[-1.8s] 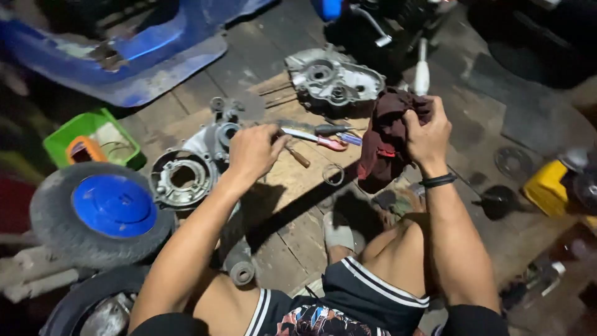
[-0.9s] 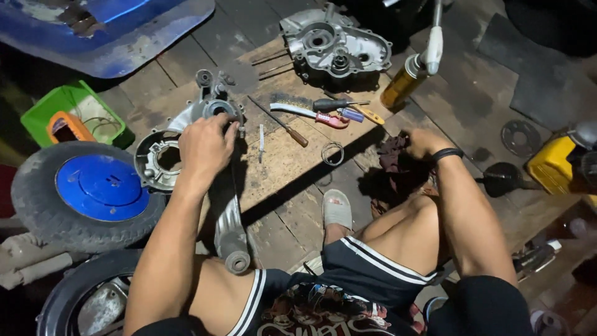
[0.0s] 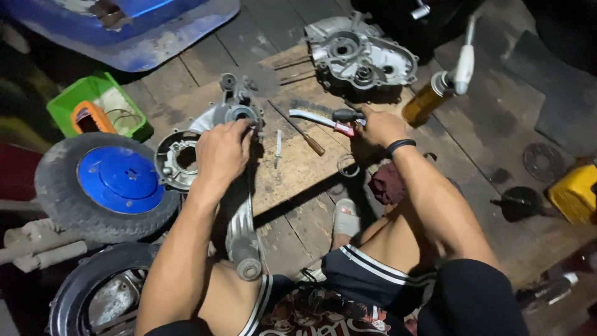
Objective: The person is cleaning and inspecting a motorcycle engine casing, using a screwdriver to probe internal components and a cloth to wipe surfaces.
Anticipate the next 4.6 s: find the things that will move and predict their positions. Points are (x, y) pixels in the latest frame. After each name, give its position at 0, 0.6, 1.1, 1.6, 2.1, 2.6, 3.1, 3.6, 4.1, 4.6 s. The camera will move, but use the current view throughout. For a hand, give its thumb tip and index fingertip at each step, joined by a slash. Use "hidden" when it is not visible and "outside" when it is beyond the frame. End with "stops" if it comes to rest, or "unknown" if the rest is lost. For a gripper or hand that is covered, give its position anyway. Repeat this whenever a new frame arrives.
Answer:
black-handled screwdriver: (349, 116) (339, 115) (324, 89) (296, 93) (294, 96) (296, 95) (269, 93) (255, 99) (247, 111) (224, 165)
left hand: (250, 134)/(250, 126) (183, 135)/(181, 125) (192, 133)/(191, 123) (205, 136)/(205, 126) (188, 140)/(187, 130) (179, 142)/(171, 128) (153, 136)/(132, 132) (159, 142)/(159, 154) (159, 143)/(173, 167) (165, 133)/(158, 165)
right hand: (357, 126)/(361, 110) (352, 110)/(351, 107) (327, 101)/(344, 90) (310, 101)/(316, 78) (316, 94)/(334, 76) (323, 91)/(339, 79) (302, 90)/(318, 76) (291, 95)/(302, 82) (282, 107)/(296, 88) (253, 157)/(258, 145)

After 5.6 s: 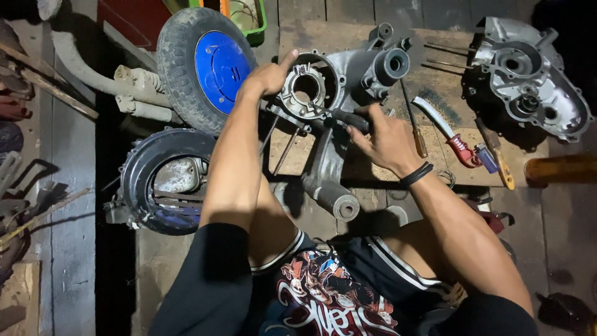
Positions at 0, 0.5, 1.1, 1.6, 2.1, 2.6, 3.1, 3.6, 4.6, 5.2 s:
grey engine casing with long arm: (343, 90) (345, 89) (350, 94) (354, 97) (351, 98) (347, 98) (342, 99) (342, 99) stops
black-handled screwdriver: (343, 117) (343, 116) (355, 114) (359, 115) (365, 114) (363, 114) (355, 113) (340, 118) (324, 119) (322, 115)
left hand: (297, 49)/(282, 86) (301, 48)/(289, 86) (309, 50)/(286, 77) (311, 66)/(283, 73) (313, 78)/(284, 87) (302, 73)/(283, 79) (307, 73)/(293, 80) stops
right hand: (350, 130)/(364, 120) (351, 129)/(365, 120) (362, 125)/(379, 116) (365, 125)/(387, 117) (369, 124)/(379, 108) (364, 124)/(376, 110) (363, 125)/(375, 111) (350, 133)/(363, 121) (324, 131)/(336, 117) (319, 135)/(330, 119)

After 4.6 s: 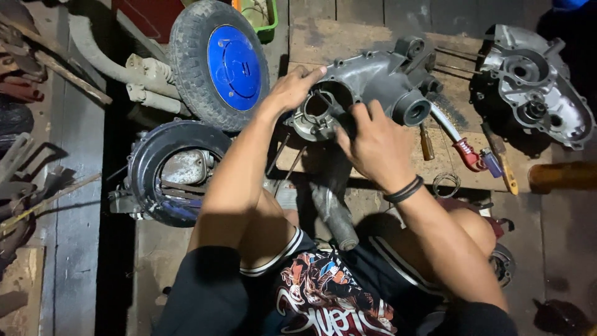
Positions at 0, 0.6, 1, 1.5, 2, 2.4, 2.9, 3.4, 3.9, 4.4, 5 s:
grey engine casing with long arm: (356, 96) (352, 96) (357, 94) (362, 94) (370, 97) (369, 98) (364, 92) (351, 94) (351, 89) stops
black-handled screwdriver: (341, 116) (338, 113) (333, 106) (339, 110) (342, 110) (345, 110) (348, 110) (344, 103) (339, 104) (334, 106) (334, 112)
left hand: (325, 70)/(312, 79) (325, 69)/(310, 78) (324, 64)/(323, 72) (330, 64)/(331, 65) (337, 65)/(326, 77) (335, 64)/(331, 70) (333, 64)/(331, 68) (322, 64)/(325, 68) (321, 64)/(317, 85) (322, 64)/(311, 87) (321, 63)/(323, 85)
right hand: (340, 128)/(353, 115) (335, 132)/(346, 116) (336, 119)/(336, 109) (345, 115)/(340, 101) (357, 113)/(351, 105) (356, 126)/(343, 104) (351, 118)/(355, 100) (345, 101)/(348, 82) (334, 117)/(334, 110) (329, 108)/(352, 98) (336, 127)/(341, 97)

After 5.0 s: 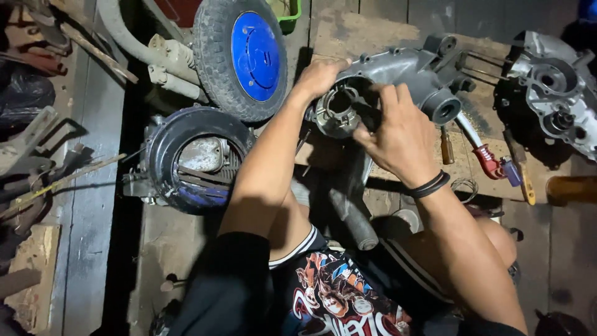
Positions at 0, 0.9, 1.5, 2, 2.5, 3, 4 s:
black-handled screwdriver: (366, 108) (372, 111) (374, 109) (376, 112) (380, 114) (371, 107) (389, 115)
left hand: (352, 57)/(350, 80) (353, 55)/(347, 61) (351, 51)/(345, 61) (352, 48)/(338, 58) (339, 73)/(339, 65) (330, 100)/(339, 85) (343, 91)/(339, 89)
right hand: (366, 124)/(375, 93) (365, 118)/(383, 100) (372, 109)/(387, 104) (376, 116)/(385, 101) (373, 128)/(391, 97) (386, 134)/(384, 121) (390, 144)/(394, 121)

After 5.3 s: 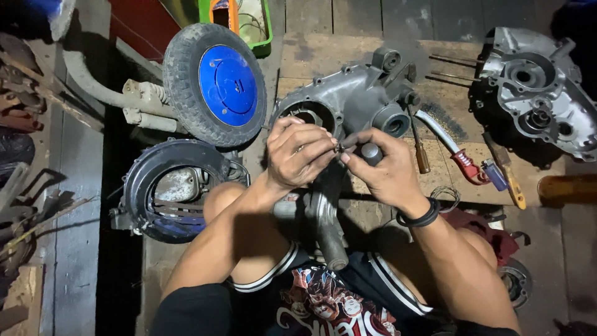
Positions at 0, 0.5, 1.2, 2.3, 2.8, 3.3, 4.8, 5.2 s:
black-handled screwdriver: (370, 152) (369, 150) (333, 165) (334, 165) (340, 165) (344, 158) (450, 144) (481, 133)
small metal screw: (337, 147) (336, 149) hidden hidden (318, 163) (319, 159) (363, 146) (359, 149)
left hand: (336, 151)/(336, 143) (336, 154)/(337, 145) (305, 173)/(306, 163) (308, 177)/(306, 172) (311, 156)/(309, 177) (314, 160)/(317, 149) (355, 153)/(360, 144) (356, 149)/(356, 143)
right hand: (339, 153)/(343, 141) (341, 154)/(344, 143) (312, 170)/(314, 170) (312, 173)/(315, 173) (319, 167)/(328, 158) (321, 160)/(330, 155) (436, 159)/(446, 154) (464, 132)/(475, 124)

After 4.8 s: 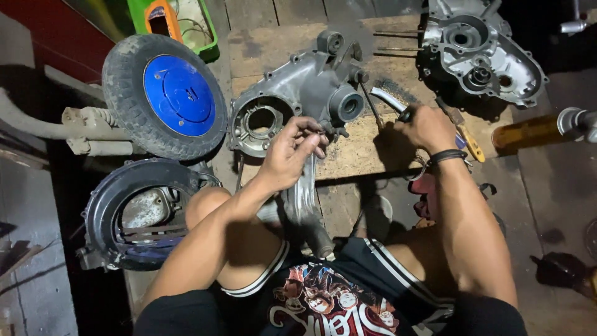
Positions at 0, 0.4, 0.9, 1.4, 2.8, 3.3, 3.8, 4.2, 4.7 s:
black-handled screwdriver: (407, 115) (432, 99) (472, 94) (467, 88) (330, 133) (302, 142) (281, 131) stops
small metal screw: (322, 132) (319, 135) (322, 131) (308, 120) (279, 112) hidden hidden hidden hidden
left hand: (316, 139)/(319, 130) (316, 136)/(315, 130) (319, 139)/(319, 124) (306, 126)/(305, 117) (276, 113)/(268, 102) (274, 139)/(261, 117) (275, 141)/(254, 113) stops
right hand: (396, 131)/(405, 125) (417, 101)/(425, 92) (461, 78)/(473, 80) (450, 99)/(465, 86) (344, 149)/(343, 128) (315, 159)/(311, 141) (298, 153)/(288, 136) (297, 150)/(287, 137) (294, 148)/(286, 139)

